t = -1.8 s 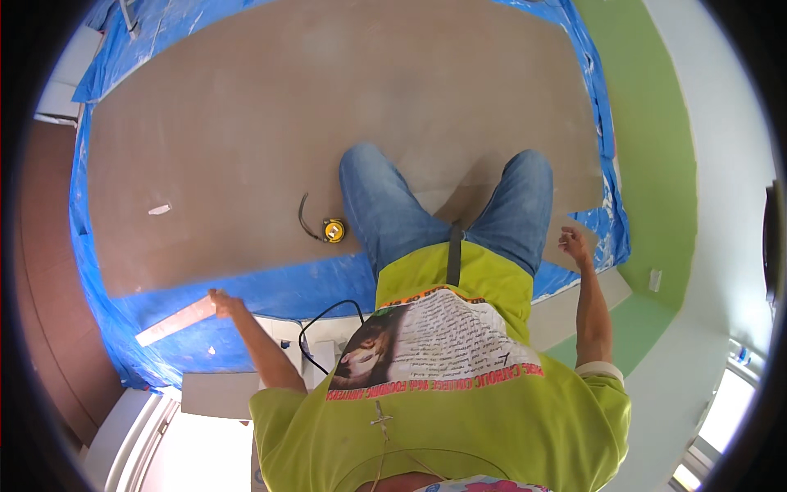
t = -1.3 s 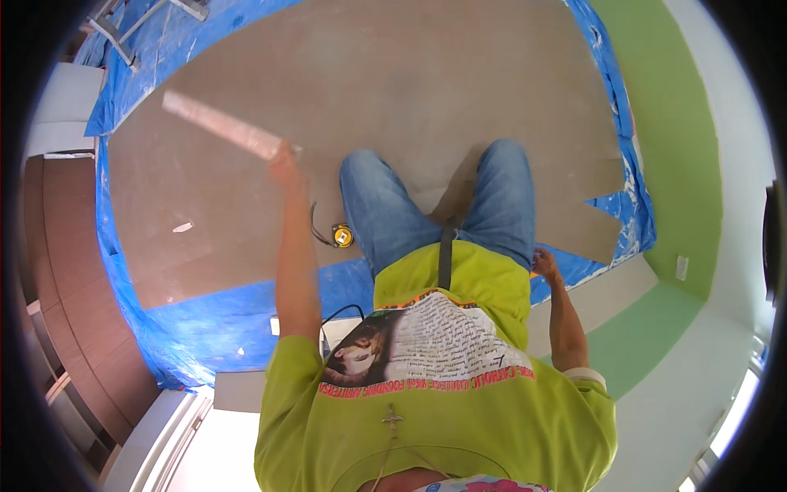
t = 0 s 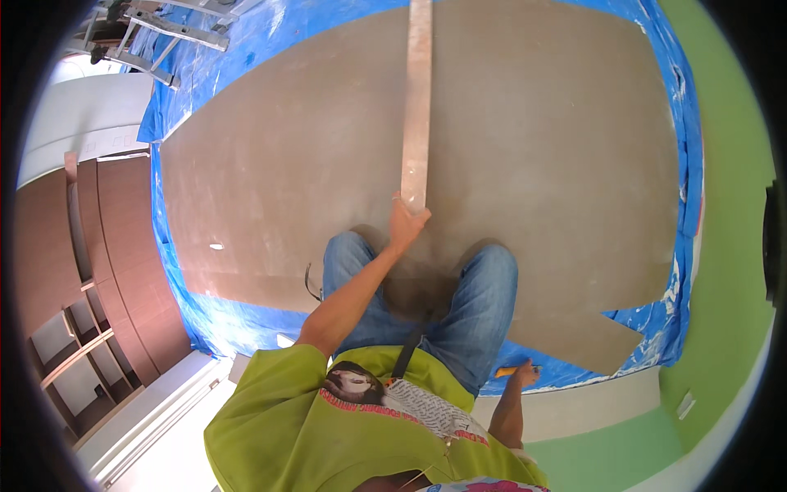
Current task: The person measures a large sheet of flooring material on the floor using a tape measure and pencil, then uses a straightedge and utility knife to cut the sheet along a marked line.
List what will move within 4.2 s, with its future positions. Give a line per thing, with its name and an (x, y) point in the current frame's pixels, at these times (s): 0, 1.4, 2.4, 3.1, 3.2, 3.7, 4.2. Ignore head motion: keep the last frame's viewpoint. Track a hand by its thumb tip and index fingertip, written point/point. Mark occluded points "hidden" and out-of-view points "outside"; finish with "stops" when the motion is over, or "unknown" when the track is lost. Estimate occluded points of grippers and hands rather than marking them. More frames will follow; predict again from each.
long wooden straightedge: (418, 98) (420, 132) (413, 90) (414, 91) (415, 92) (416, 106) (417, 104)
orange utility knife: (510, 370) (554, 195) (555, 208) stops
left hand: (427, 212)/(408, 193) (437, 205)/(413, 189) (429, 104)/(399, 80) (432, 103)/(399, 78) (432, 104)/(400, 80) (430, 99)/(399, 78) (412, 86)/(398, 77)
right hand: (530, 357)/(537, 372) (546, 198)/(563, 201) (416, 190)/(439, 167) (415, 191)/(439, 168) (415, 192)/(439, 168) (416, 215)/(442, 193) (415, 213)/(440, 193)

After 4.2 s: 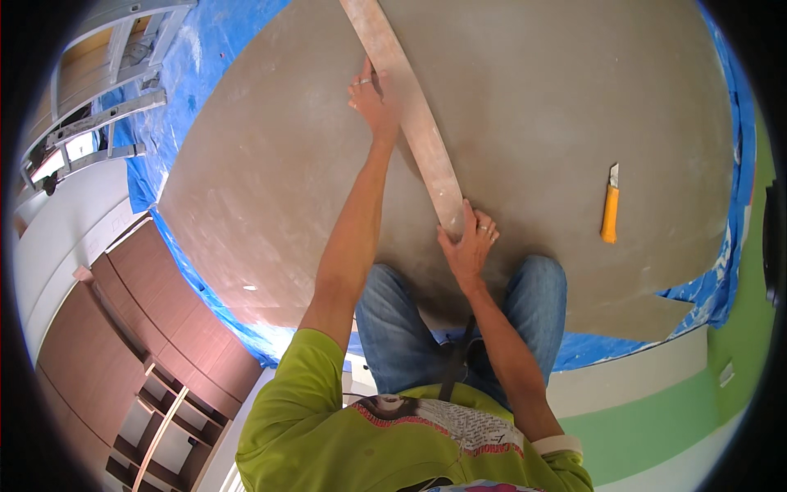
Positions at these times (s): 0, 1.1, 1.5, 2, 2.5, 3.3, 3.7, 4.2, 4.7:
long wooden straightedge: (406, 92) (405, 81) (401, 78) (418, 116) (422, 117) (402, 73) (403, 76) (408, 80) (411, 75)
left hand: (391, 71)/(368, 61) (421, 79)/(372, 60) (417, 80)/(371, 62) (408, 73)/(370, 62) (416, 72)/(371, 63) (423, 79)/(375, 61) (424, 79)/(376, 61) (422, 76)/(373, 58) (429, 73)/(378, 55)
right hand: (443, 229)/(467, 201) (450, 228)/(473, 200) (449, 229)/(472, 201) (453, 240)/(477, 218) (456, 239)/(480, 218) (458, 239)/(482, 218) stops

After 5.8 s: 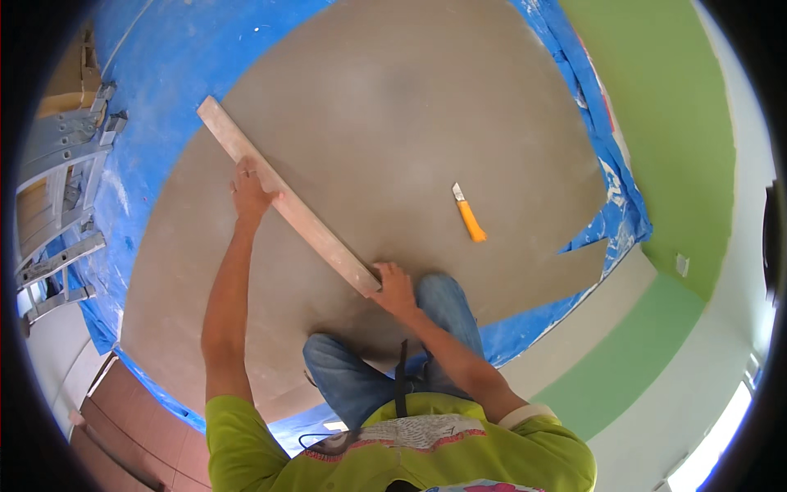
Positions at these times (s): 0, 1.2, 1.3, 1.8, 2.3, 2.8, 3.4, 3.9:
long wooden straightedge: (283, 197) (274, 187) (272, 187) (273, 185) (269, 183) (264, 182) (287, 201) (287, 201)
orange utility knife: (469, 214) (469, 214) (469, 214) (465, 212) (429, 206) (403, 201) (412, 210) (412, 210)
small brown flooring offcut: (541, 283) (541, 283) (541, 283) (541, 283) (541, 283) (541, 283) (545, 280) (523, 259)
left hand: (278, 195)/(250, 159) (280, 203)/(252, 166) (280, 202)/(252, 166) (283, 200)/(255, 166) (244, 140)/(229, 134) (229, 137)/(218, 123) (290, 253)/(275, 237) (297, 324)/(282, 312)
right hand: (369, 289)/(378, 265) (431, 276)/(435, 262) (436, 266)/(442, 251) (459, 228)/(475, 215) (431, 221)/(442, 209) (412, 224)/(422, 207) (494, 297)/(510, 297) (526, 283)/(521, 280)

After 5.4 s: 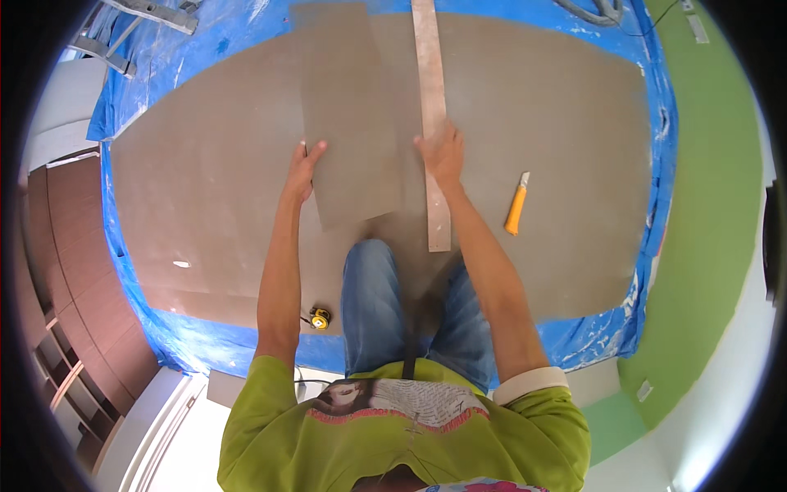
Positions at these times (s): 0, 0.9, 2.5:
long wooden straightedge: (434, 123) (581, 202) (581, 202)
small brown flooring offcut: (350, 123) (425, 93) outside
large brown flooring sheet: (408, 166) (408, 166) (383, 155)
left hand: (328, 144)/(318, 132) (390, 114)/(375, 103) (372, 9)/(365, 1)
right hand: (424, 135)/(451, 115) (536, 131)/(544, 126) outside

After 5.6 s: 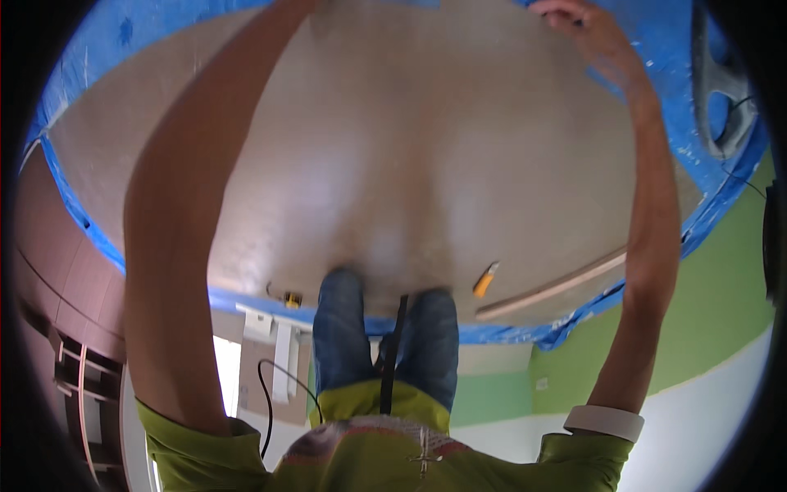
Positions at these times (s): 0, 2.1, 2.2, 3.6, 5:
long wooden straightedge: (559, 287) (473, 182) (465, 174) (447, 167) (437, 184)
large brown flooring sheet: (387, 172) (450, 216) stops
left hand: outside (444, 165)/(433, 124) (458, 160)/(445, 116) (460, 172)/(458, 134) (438, 160)/(453, 134)
right hand: (565, 21)/(549, 15) (435, 236)/(471, 233) (423, 232)/(460, 229) (399, 243)/(434, 235) (390, 255)/(422, 246)

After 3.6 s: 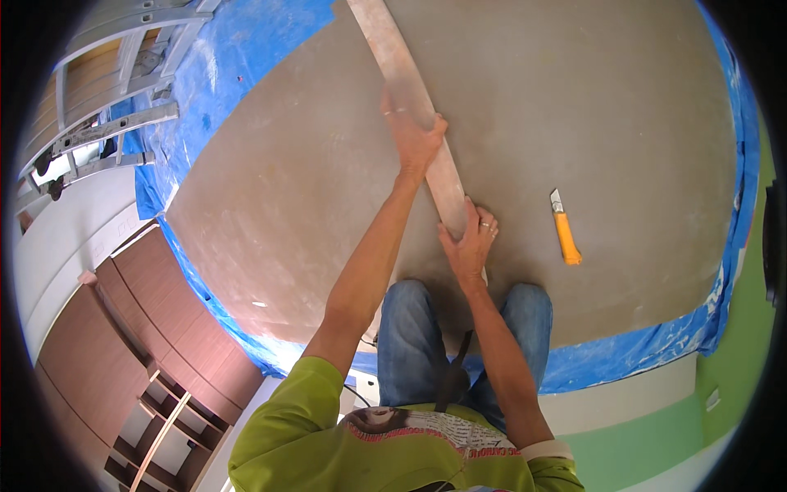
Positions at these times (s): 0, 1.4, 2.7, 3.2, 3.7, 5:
long wooden straightedge: (422, 117) (432, 138) (423, 133) (418, 123) (419, 123) (452, 192)
left hand: (439, 117)/(399, 83) (404, 112)/(395, 85) (422, 112)/(402, 84) (442, 116)/(400, 86) (436, 116)/(400, 85) unknown
right hand: (444, 227)/(469, 199) (440, 245)/(466, 220) (452, 237)/(476, 215) (454, 239)/(476, 215) (451, 239)/(475, 215) (468, 280)/(492, 263)

